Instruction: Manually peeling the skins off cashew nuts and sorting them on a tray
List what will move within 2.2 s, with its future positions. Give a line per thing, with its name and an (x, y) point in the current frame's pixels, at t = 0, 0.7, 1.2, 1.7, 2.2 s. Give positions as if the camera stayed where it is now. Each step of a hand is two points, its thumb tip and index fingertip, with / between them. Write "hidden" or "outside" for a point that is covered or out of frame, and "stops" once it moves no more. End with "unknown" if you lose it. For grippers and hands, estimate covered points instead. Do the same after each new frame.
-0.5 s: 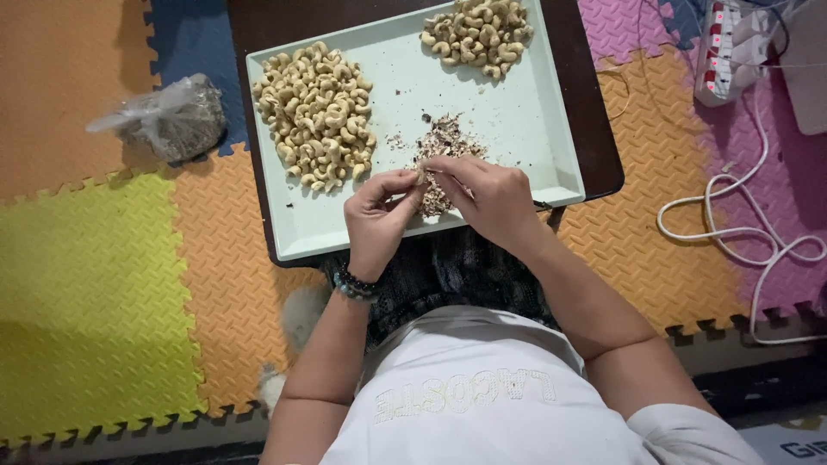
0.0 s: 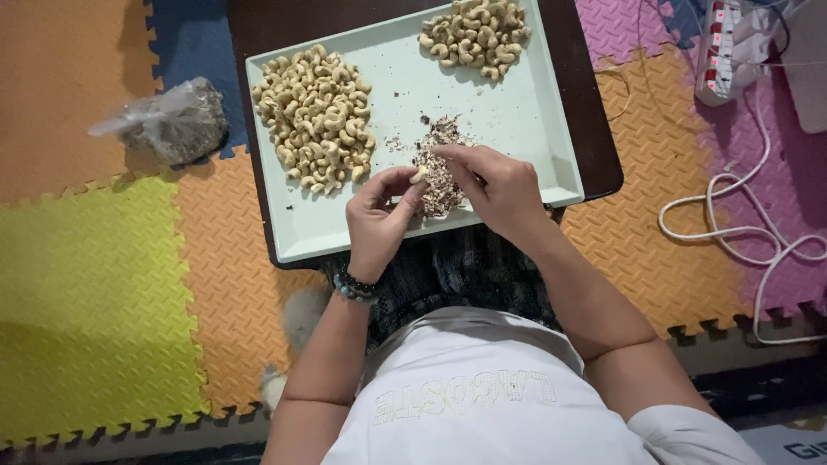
small peeling knife: (483, 183) (529, 114) (558, 72) (532, 57) (469, 145)
cashew nut: hidden hidden (321, 138) (362, 135) (399, 157)
left hand: (422, 187)/(414, 171) (420, 185)/(414, 173) (327, 144)/(321, 141) (370, 146)/(363, 131) (393, 162)/(392, 145)
right hand: (450, 161)/(434, 149) (432, 184)/(423, 174) (508, 60)/(499, 9) (497, 62)/outside (435, 139)/(427, 94)

